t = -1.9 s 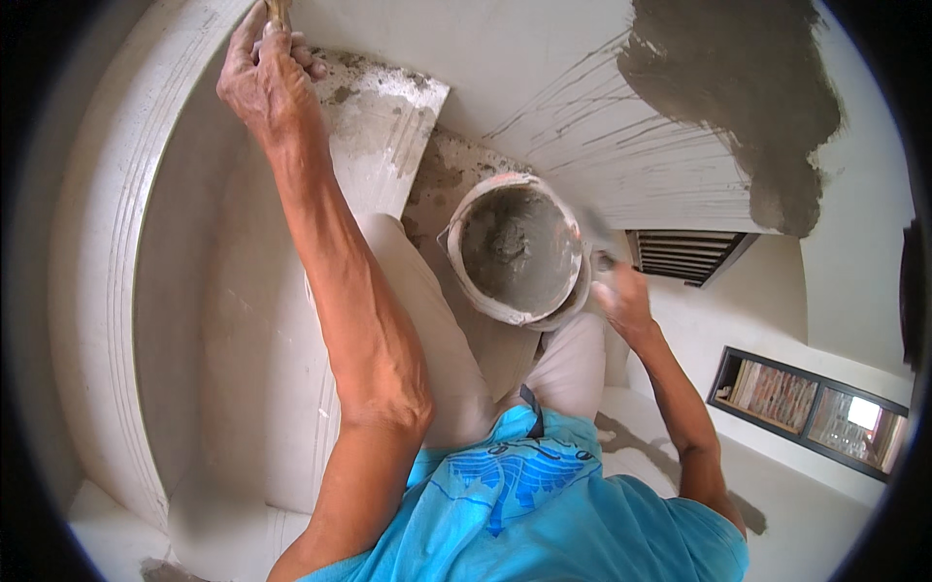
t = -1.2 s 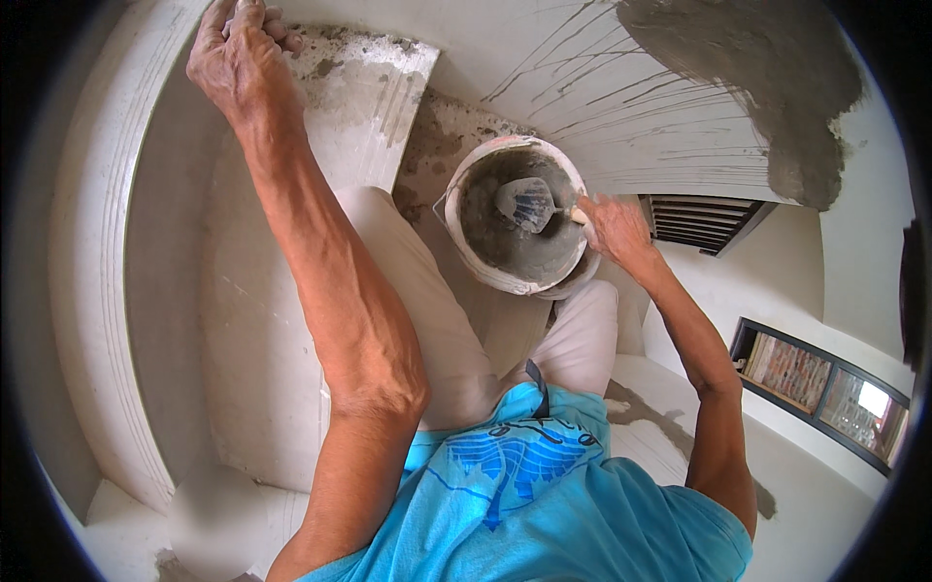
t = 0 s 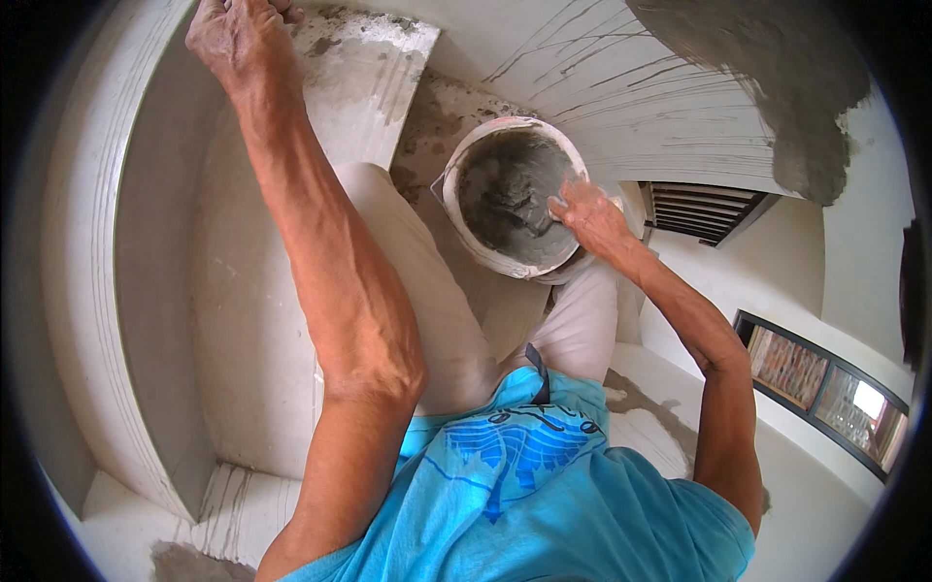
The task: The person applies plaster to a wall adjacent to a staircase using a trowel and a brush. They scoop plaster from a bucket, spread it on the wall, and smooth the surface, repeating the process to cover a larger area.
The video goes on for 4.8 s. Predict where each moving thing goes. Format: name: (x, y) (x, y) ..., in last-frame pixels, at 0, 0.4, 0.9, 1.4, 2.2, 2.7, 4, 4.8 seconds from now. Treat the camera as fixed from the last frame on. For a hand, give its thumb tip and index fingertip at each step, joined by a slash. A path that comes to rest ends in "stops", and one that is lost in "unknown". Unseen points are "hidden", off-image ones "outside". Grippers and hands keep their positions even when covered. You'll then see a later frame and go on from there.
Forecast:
pointed steel trowel with wooden handle: (539, 223) (544, 219) (541, 219) (545, 215) (546, 209) (543, 214) (546, 225) (579, 223)
right hand: (568, 216)/(557, 202) (573, 206)/(568, 197) (575, 200)/(567, 193) (568, 194)/(570, 191) (580, 184)/(579, 180) (570, 190)/(578, 189) (599, 230)/(592, 208) (571, 258)/(571, 233)

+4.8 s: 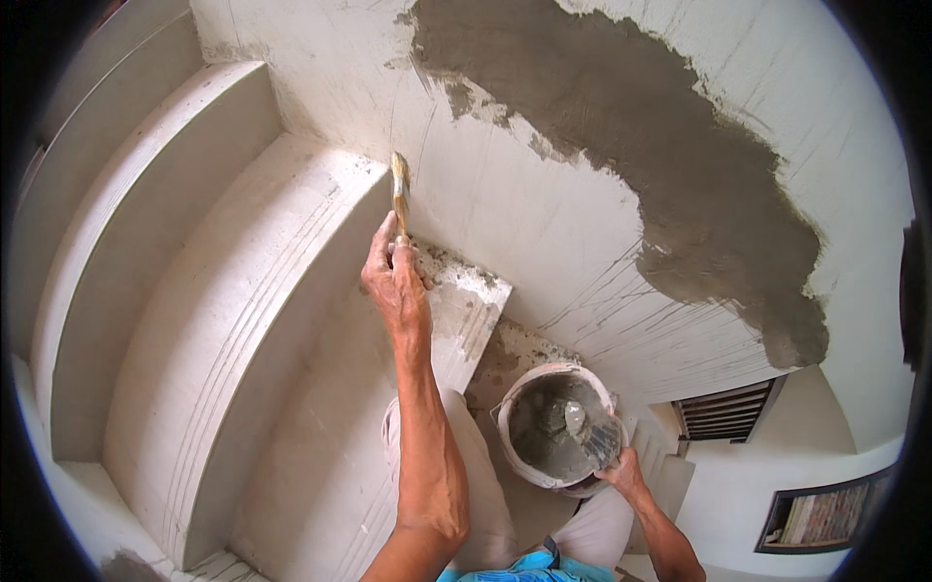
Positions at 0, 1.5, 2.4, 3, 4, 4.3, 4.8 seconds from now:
pointed steel trowel with wooden handle: (603, 444) (478, 150) (543, 150) (481, 131) (487, 134) (493, 128) (484, 151)
small wooden paintbrush: (400, 196) (379, 206) stops
right hand: (594, 472)/(596, 452) (466, 193)/(454, 206) (533, 187)/(505, 199) (482, 156)/(456, 180) (489, 162)/(464, 182) (489, 156)/(463, 175) (485, 184)/(463, 202)

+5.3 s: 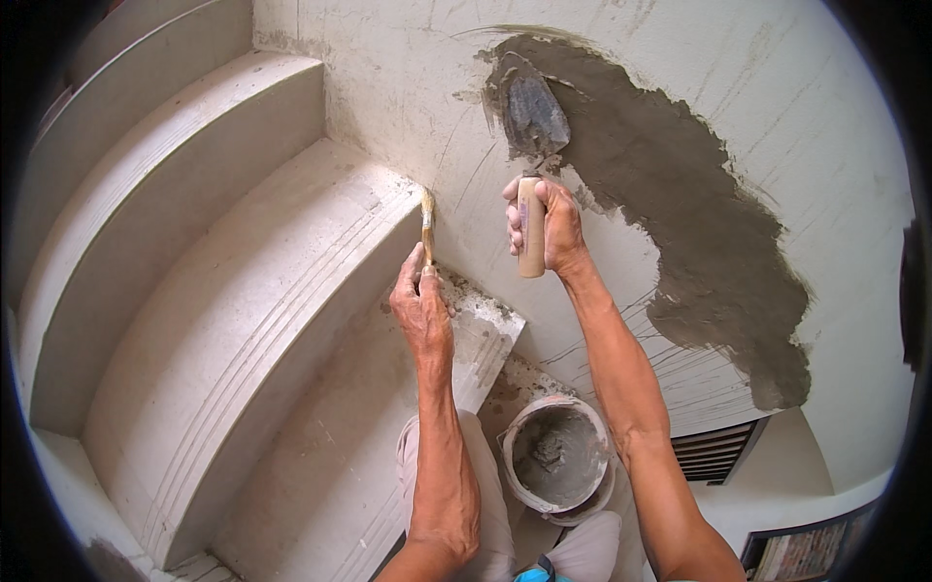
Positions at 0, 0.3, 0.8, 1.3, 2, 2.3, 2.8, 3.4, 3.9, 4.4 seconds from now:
pointed steel trowel with wooden handle: (536, 157) (561, 172) (540, 153) (541, 203) (554, 189) (585, 202) (609, 219) (607, 223) (616, 210) (617, 211)
right hand: (540, 177)/(511, 195) (566, 194)/(533, 209) (536, 177)/(508, 193) (543, 232)/(515, 245) (549, 215)/(520, 225) (593, 232)/(554, 240) (624, 249)/(587, 261) (617, 251)/(589, 267) (624, 232)/(598, 248) (625, 239)/(600, 254)

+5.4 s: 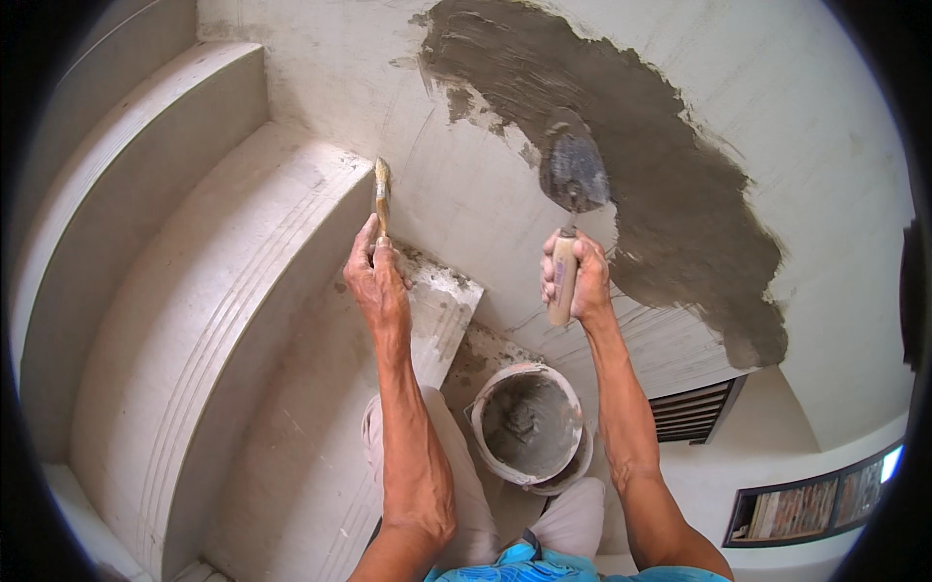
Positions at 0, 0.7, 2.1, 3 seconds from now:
pointed steel trowel with wooden handle: (571, 207) (565, 200) (562, 172) (587, 230)
right hand: (579, 230)/(550, 245) (570, 228)/(543, 241) (573, 200)/(546, 218) (586, 259)/(560, 265)

